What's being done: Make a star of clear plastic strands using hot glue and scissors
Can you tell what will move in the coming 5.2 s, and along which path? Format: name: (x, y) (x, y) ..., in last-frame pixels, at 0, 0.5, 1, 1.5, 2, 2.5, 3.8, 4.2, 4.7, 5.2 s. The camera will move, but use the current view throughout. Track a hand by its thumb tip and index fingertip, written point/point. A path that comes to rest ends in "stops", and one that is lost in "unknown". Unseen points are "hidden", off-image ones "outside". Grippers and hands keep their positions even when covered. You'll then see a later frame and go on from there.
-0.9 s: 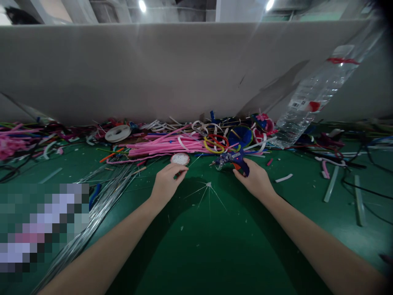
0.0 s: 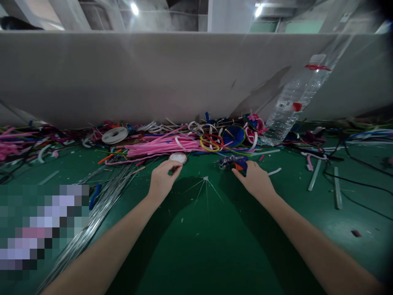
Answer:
single clear plastic strand: (190, 161) (198, 165) (211, 172) (213, 179) hidden hidden hidden hidden hidden hidden
left hand: (181, 168)/(183, 166) (181, 161)/(181, 159) (215, 184)/(210, 180) (218, 189)/(204, 167) (196, 207)/(196, 208) (186, 220)/(193, 221) (186, 213)/(188, 206) (186, 214)/(188, 208) (186, 213)/(188, 211) (187, 213)/(189, 213)
right hand: (234, 169)/(245, 166) (235, 173)/(240, 170) (211, 195)/(210, 187) (217, 200)/(217, 195) (235, 181)/(232, 180) (231, 189)/(225, 188) stops

